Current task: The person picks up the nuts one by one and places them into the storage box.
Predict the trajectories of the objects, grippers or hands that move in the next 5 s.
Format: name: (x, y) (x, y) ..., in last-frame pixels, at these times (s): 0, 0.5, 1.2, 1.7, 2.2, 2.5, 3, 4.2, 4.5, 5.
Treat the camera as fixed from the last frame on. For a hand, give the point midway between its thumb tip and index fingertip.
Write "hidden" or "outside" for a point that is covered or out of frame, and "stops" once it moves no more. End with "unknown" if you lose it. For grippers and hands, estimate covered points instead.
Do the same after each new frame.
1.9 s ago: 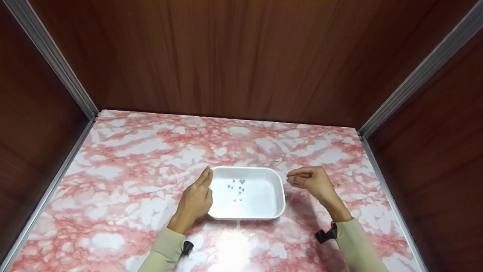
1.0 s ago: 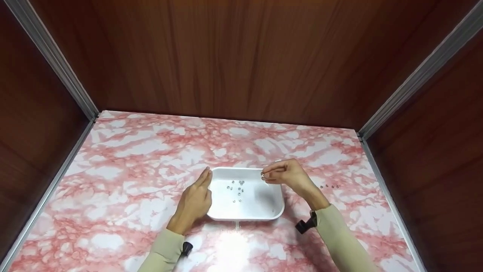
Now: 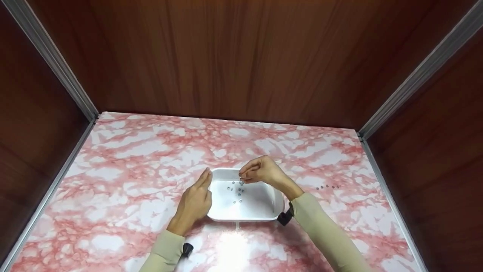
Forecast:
right hand: (246, 173) (243, 173) (259, 169) (284, 169) (305, 184) (315, 192) (319, 191) (318, 190) (316, 191) (313, 186)

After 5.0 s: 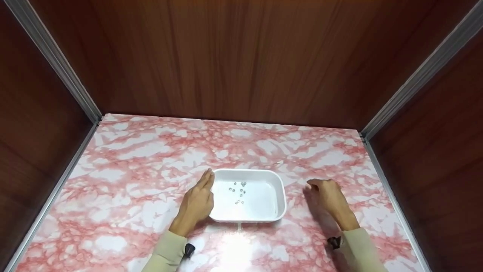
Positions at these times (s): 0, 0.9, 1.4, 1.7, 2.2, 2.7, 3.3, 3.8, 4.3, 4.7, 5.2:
small metal nut: hidden (290, 177) (273, 174) (260, 176) (245, 178) (240, 181) hidden hidden hidden hidden hidden
right hand: (315, 186) (294, 172) (278, 168) (265, 171) (250, 173) (244, 176) (242, 178) (250, 176) (270, 171) (289, 168) (313, 175)

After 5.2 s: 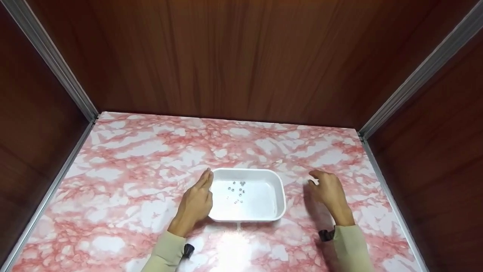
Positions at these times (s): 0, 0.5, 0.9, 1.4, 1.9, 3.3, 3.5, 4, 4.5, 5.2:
small metal nut: hidden hidden hidden hidden hidden (297, 178) (293, 176) (275, 174) (256, 176) (242, 179)
right hand: (312, 174) (322, 185) (325, 188) (325, 190) (325, 191) (301, 173) (295, 170) (278, 169) (261, 172) (245, 174)

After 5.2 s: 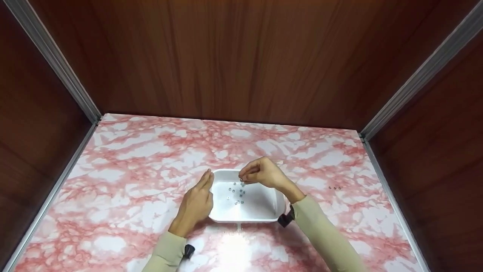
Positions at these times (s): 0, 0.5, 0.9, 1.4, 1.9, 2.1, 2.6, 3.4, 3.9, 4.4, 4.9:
small metal nut: (330, 187) (330, 187) (330, 187) (330, 187) (330, 187) hidden hidden hidden hidden hidden (308, 186)
right hand: (245, 175) (241, 177) (244, 177) (263, 172) (288, 172) (299, 174) (320, 180) (332, 190) (333, 189) (328, 188) (312, 181)

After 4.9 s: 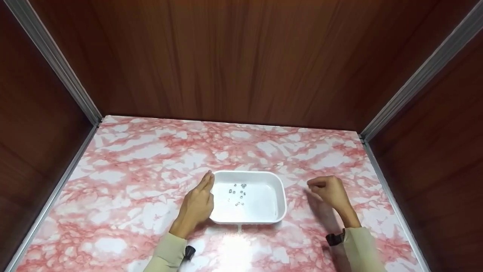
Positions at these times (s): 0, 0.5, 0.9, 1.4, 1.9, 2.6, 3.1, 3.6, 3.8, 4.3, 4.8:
small metal nut: (309, 187) (295, 182) (282, 179) (268, 175) (253, 178) (242, 184) hidden hidden hidden hidden hidden
right hand: (313, 182) (300, 178) (287, 174) (273, 170) (257, 172) (245, 179) (246, 179) (255, 173) (264, 169) (297, 172) (324, 185)

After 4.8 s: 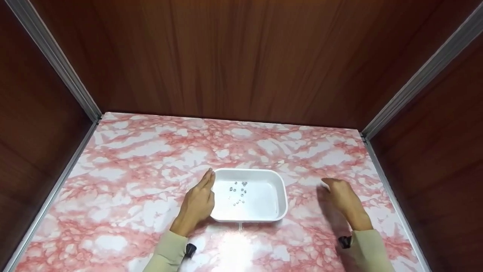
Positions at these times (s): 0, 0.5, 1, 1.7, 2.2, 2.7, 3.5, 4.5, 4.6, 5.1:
small metal nut: hidden hidden hidden hidden hidden hidden (304, 182) (269, 178) (264, 178) (251, 177)
right hand: (325, 184) (344, 191) (342, 191) (338, 188) (336, 186) (337, 188) (309, 176) (274, 169) (270, 170) (256, 172)

